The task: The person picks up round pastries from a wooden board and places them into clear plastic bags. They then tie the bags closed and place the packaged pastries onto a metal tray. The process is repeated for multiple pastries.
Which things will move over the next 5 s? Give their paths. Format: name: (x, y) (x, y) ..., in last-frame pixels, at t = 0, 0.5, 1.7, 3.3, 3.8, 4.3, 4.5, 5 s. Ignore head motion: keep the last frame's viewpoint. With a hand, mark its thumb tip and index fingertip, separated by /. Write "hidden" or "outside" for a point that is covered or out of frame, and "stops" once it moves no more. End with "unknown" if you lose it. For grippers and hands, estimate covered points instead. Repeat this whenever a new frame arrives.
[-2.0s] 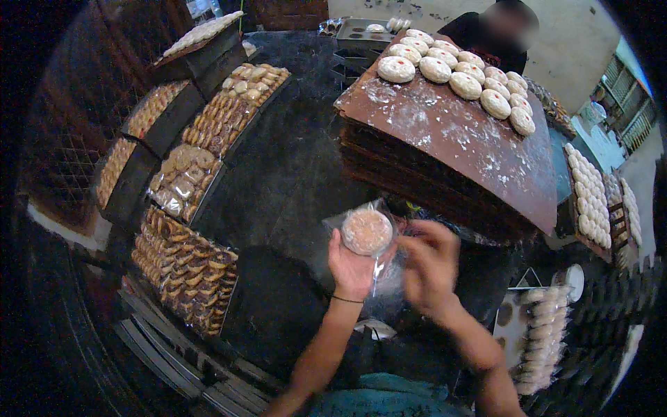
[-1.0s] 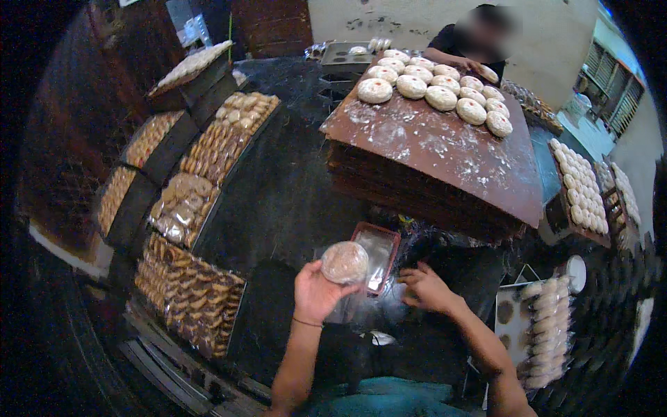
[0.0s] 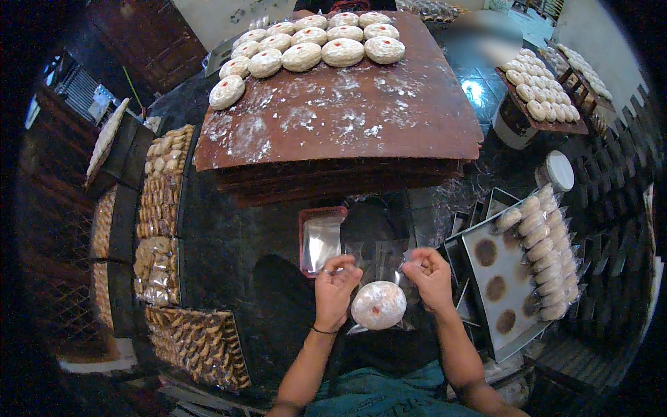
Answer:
round powdered pastry: (378, 304) (371, 275) (513, 222) hidden hidden (517, 241) stops
clear plastic bag: (379, 284) (374, 275) (514, 222) hidden hidden (517, 241) stops
clear plastic bag: hidden hidden hidden (314, 246) (272, 328) (260, 325) (239, 311) (230, 291)
left hand: (358, 273)/(354, 260) (351, 296)/(348, 304) (356, 267)/(361, 263) (264, 307)/(267, 301) (230, 304)/(251, 276) (248, 375)/(229, 299) (212, 312)/(223, 288) (206, 306)/(222, 285)
right hand: (408, 266)/(406, 258) (407, 295)/(406, 293) (507, 219)/(527, 226) (312, 251)/(313, 251) (312, 342)/(281, 336) (268, 355)/(240, 318) (264, 326)/(250, 308) (202, 126)/(223, 83)

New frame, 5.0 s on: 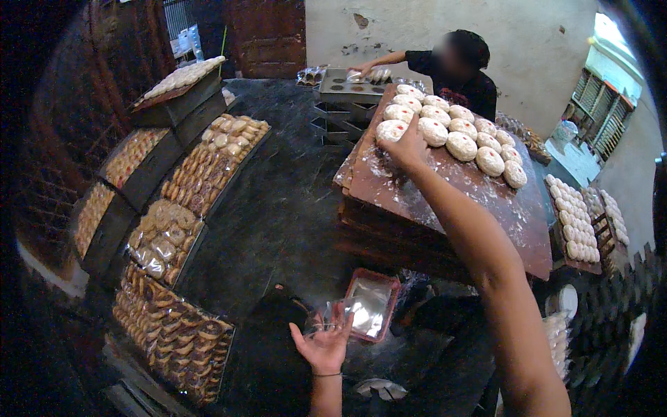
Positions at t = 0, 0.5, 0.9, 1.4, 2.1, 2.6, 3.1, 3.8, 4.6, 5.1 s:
round powdered pastry: (393, 132) (421, 300) (373, 318) (343, 329) (366, 321) (375, 332) (420, 344) (471, 356) (474, 331) (483, 341)
clear plastic bag: (329, 318) (351, 321) (355, 324) (358, 337) (382, 342) (397, 354) (439, 361) (486, 337) (482, 330) (493, 340)
left hand: (288, 324)/(316, 308) (309, 322)/(339, 307) (296, 332)/(321, 308) (294, 336)/(324, 306) (344, 336)/(360, 311) (359, 335)/(376, 316) (383, 341)/(414, 328) (448, 330)/(447, 324) (447, 348)/(440, 358) (447, 342)/(448, 339)
right hand: (380, 141)/(418, 118) (444, 319)/(430, 250) (382, 341)/(387, 286) (381, 325)/(379, 306) (404, 395)/(400, 384) (403, 400)/(402, 391) (447, 362)/(450, 350) (486, 329)/(486, 324) (483, 351)/(482, 354) (501, 348)/(482, 342)

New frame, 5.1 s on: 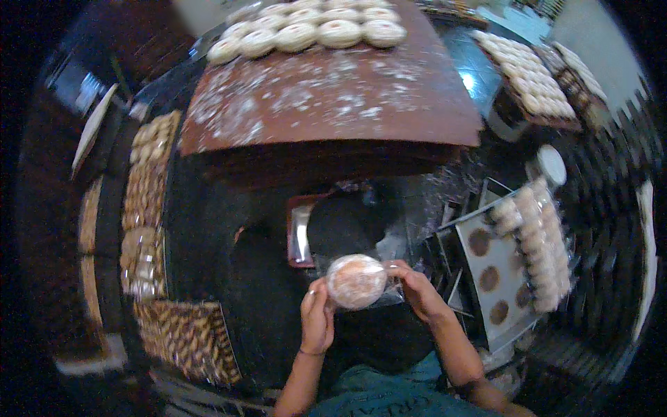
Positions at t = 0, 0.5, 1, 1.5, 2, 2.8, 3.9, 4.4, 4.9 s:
round powdered pastry: (356, 281) (507, 236) (513, 219) (514, 243) stops
clear plastic bag: (363, 281) (509, 235) (515, 218) (514, 243) stops
clear plastic bag: hidden hidden hidden hidden hidden hidden (316, 249) (283, 316) (266, 345)
red plastic tray of bags: (307, 230) (307, 230) (307, 230) (307, 230) (307, 236) (315, 245) (323, 251) stops
left hand: (321, 285)/(330, 279) (326, 268)/(333, 263) (311, 272)/(317, 265) (268, 291)/(271, 284) (243, 297)/(246, 290) (251, 287)/(254, 281) (261, 288)/(264, 283) (225, 283)/(247, 268) (228, 394)/(210, 295)
right hand: (407, 280)/(384, 272) (507, 238)/(515, 236) (504, 212)/(522, 223) (365, 259)/(365, 251) (317, 257)/(318, 261) (306, 225)/(308, 211) (309, 245)/(315, 243) (309, 334)/(285, 324) (285, 373)/(254, 338)

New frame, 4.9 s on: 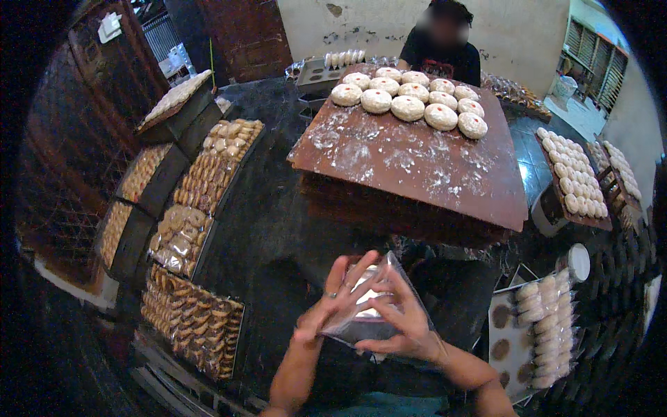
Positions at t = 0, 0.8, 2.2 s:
round powdered pastry: (472, 125) (467, 124) (285, 290)
clear plastic bag: (377, 306) (324, 266) (284, 287)
left hand: (331, 340)/(355, 258) (288, 264)/(306, 257) (247, 295)/(264, 273)
right hand: (362, 344)/(366, 301) (454, 127)/(486, 108) (308, 290)/(312, 270)

